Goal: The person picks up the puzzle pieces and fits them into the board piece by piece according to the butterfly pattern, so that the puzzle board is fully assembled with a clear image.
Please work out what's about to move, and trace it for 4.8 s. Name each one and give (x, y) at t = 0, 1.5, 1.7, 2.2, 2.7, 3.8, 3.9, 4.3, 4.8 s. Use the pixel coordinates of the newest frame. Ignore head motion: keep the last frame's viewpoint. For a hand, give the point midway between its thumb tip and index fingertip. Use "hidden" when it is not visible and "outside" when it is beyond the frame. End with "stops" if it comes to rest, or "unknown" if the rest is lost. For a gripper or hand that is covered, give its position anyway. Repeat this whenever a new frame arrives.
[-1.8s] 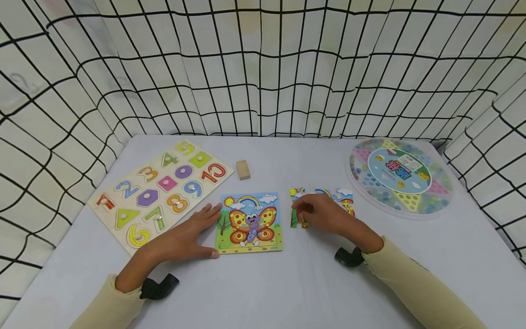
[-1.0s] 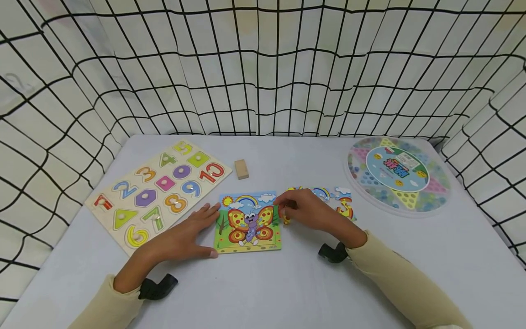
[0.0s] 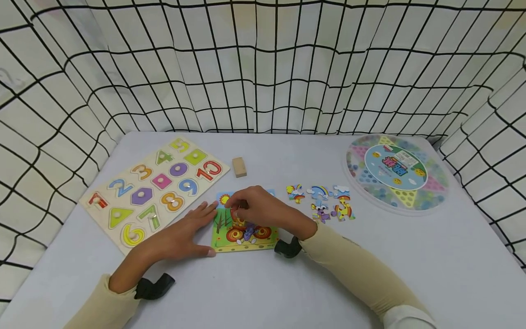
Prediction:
right hand: (221, 211) (213, 212) (214, 213) (215, 214) (223, 204) (264, 192) (268, 191) (285, 196) (304, 200)

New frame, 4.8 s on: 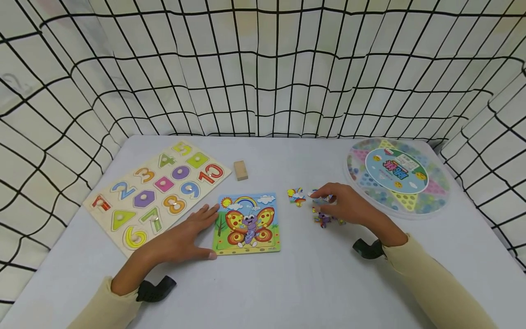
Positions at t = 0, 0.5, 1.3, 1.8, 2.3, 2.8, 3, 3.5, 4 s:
butterfly face puzzle piece: (323, 218) (323, 218) (322, 215) (321, 213) (318, 211) (307, 208) (302, 207) (287, 206) (266, 212)
right hand: (305, 203) (310, 210) (309, 211) (309, 210) (306, 205) (296, 201) (291, 201) (276, 198) (258, 201)

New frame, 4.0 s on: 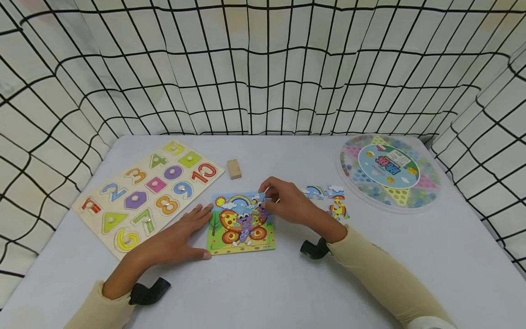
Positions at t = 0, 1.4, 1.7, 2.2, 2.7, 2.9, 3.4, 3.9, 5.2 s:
butterfly face puzzle piece: (261, 210) (242, 215) stops
right hand: (252, 199) (228, 211) (229, 212) (229, 214) (228, 215) (228, 215) (229, 214) (241, 202) (284, 200)

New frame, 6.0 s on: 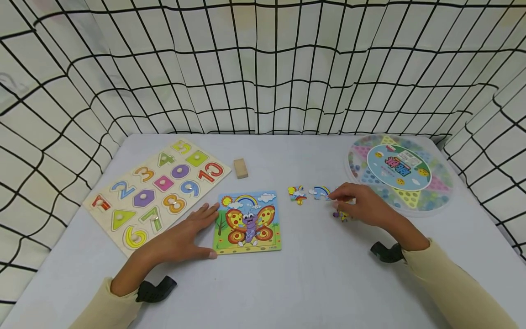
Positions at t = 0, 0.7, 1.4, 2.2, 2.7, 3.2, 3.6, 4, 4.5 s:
yellow wing puzzle piece: (343, 215) (343, 215) (344, 213) (344, 213) (333, 211) (317, 208) (305, 204) (291, 206) (276, 208)
right hand: (321, 201) (335, 208) (335, 211) (334, 210) (322, 206) (307, 204) (294, 202) (279, 203) (265, 205)

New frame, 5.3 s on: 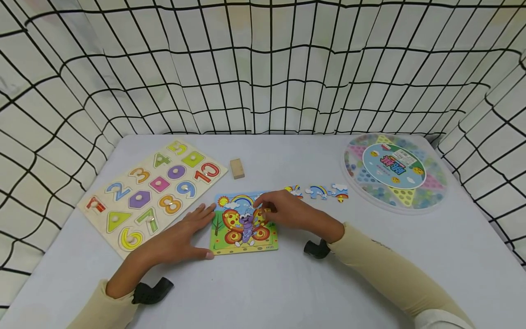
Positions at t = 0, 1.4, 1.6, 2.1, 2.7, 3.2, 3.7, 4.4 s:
right hand: (248, 213) (248, 217) (247, 216) (246, 215) (248, 213) (258, 199) (273, 190) (281, 191)

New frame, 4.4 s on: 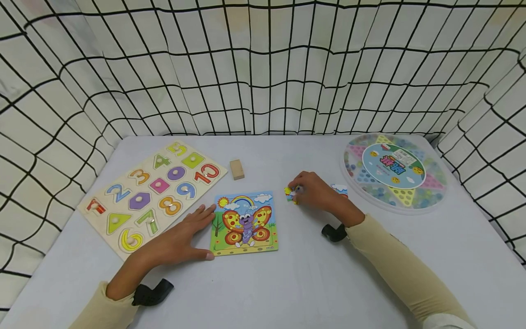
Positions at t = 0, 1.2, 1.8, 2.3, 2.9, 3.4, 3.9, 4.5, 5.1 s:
sun puzzle piece: (293, 193) (288, 189) (270, 190) (249, 194) (231, 200) (225, 204) stops
right hand: (281, 192) (277, 182) (259, 183) (238, 187) (220, 195) (214, 199) (215, 201) stops

